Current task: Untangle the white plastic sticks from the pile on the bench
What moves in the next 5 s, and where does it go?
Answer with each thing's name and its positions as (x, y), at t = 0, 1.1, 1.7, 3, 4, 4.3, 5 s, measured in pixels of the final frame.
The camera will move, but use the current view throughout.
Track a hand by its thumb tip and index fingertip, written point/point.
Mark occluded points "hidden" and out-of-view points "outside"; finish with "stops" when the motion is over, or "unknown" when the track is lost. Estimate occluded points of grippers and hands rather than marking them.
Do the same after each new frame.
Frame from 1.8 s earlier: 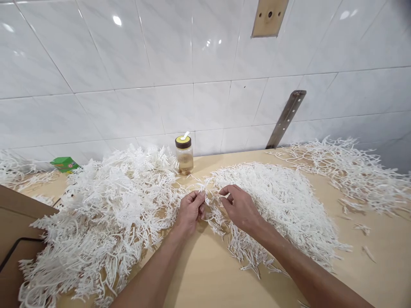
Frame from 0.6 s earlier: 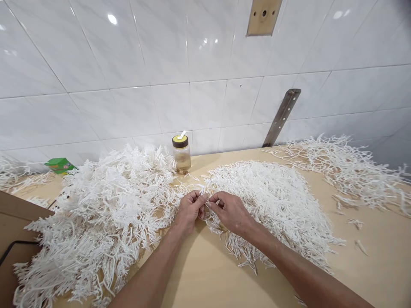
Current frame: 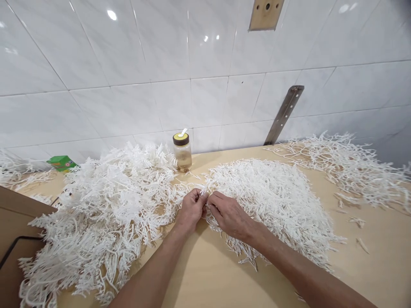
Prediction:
white plastic branched sprig: (205, 197) (205, 197) (203, 200) (220, 190) (217, 195) (217, 200) (210, 206)
left hand: (211, 193)/(206, 200) (206, 188)/(201, 197) (205, 189)/(202, 197) (205, 195)/(206, 191) (205, 188)/(205, 197) (215, 199)/(211, 196) (206, 190)/(211, 190)
right hand: (213, 203)/(212, 212) (211, 203)/(209, 209) (207, 212)/(208, 218) (233, 173)/(234, 181) (254, 163)/(247, 173) (257, 162)/(249, 172) (233, 194)/(223, 203)

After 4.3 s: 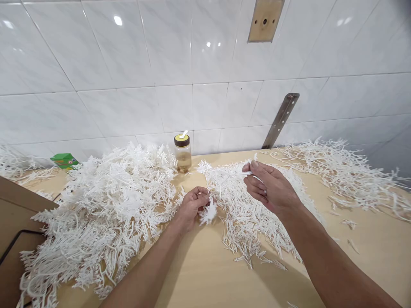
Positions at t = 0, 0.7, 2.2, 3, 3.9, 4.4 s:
white plastic branched sprig: (215, 198) (208, 204) (201, 213) (200, 213) (210, 199) (202, 210)
left hand: (213, 197)/(210, 195) (204, 189)/(209, 190) (215, 189)/(214, 192) (203, 184)/(200, 185) (207, 177)/(208, 177) (200, 182)/(200, 186)
right hand: (253, 163)/(246, 172) (230, 192)/(221, 200) (203, 255)/(197, 262) (210, 217)/(214, 223) (215, 240)/(209, 236) (210, 255)/(206, 255)

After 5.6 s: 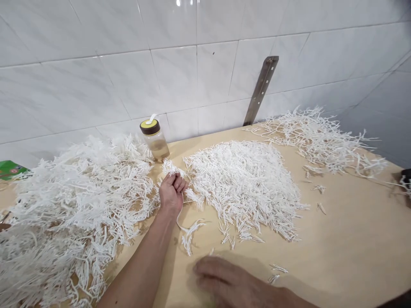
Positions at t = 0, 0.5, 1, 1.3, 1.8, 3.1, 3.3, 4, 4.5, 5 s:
white plastic branched sprig: (183, 204) (187, 204) (189, 203) (191, 203) (196, 205) (197, 204) (198, 203) (198, 205) stops
left hand: (178, 174)/(176, 181) (181, 175)/(178, 183) (185, 177)/(178, 184) (191, 175)/(190, 184) (204, 180)/(198, 186) (198, 176)/(196, 184) (201, 180)/(200, 181) (201, 181)/(200, 185) stops
right hand: (215, 307)/(194, 290) (228, 197)/(219, 195) (204, 192)/(203, 187) (205, 183)/(205, 183) (203, 190)/(203, 182) (204, 174)/(207, 177) (205, 173)/(205, 176) (203, 174)/(204, 177) (201, 175)/(201, 172) (206, 176)/(204, 181)

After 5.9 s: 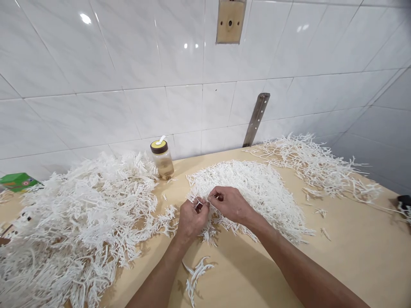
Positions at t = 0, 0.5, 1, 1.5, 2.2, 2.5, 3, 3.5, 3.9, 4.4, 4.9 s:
right hand: (212, 199)/(209, 203) (213, 196)/(210, 201) (215, 188)/(213, 188) (213, 198)/(209, 203) (214, 190)/(214, 192) (210, 201)/(209, 202) (212, 199)/(210, 202) (214, 201)/(211, 203) (214, 202)/(213, 206) (214, 192)/(214, 189) (210, 202)/(209, 202)

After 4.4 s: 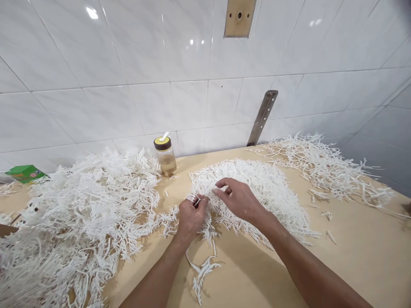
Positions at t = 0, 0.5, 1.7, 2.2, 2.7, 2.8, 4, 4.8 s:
right hand: (216, 190)/(217, 187) (212, 200)/(211, 200) (211, 195)/(209, 200) (212, 195)/(209, 198) (215, 200)/(212, 206) (215, 199)/(213, 206) (212, 195)/(207, 197) (221, 190)/(218, 196)

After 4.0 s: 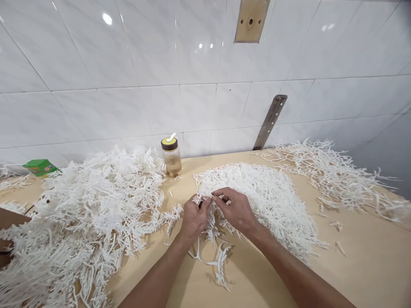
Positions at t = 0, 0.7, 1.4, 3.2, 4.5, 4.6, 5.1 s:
white plastic branched sprig: (211, 227) (214, 234) (213, 235) (212, 235) (212, 227) (212, 229) (209, 225)
right hand: (216, 197)/(212, 198) (226, 193)/(222, 198) (223, 202)/(219, 207) (219, 202)/(217, 204) (217, 199)/(215, 201) stops

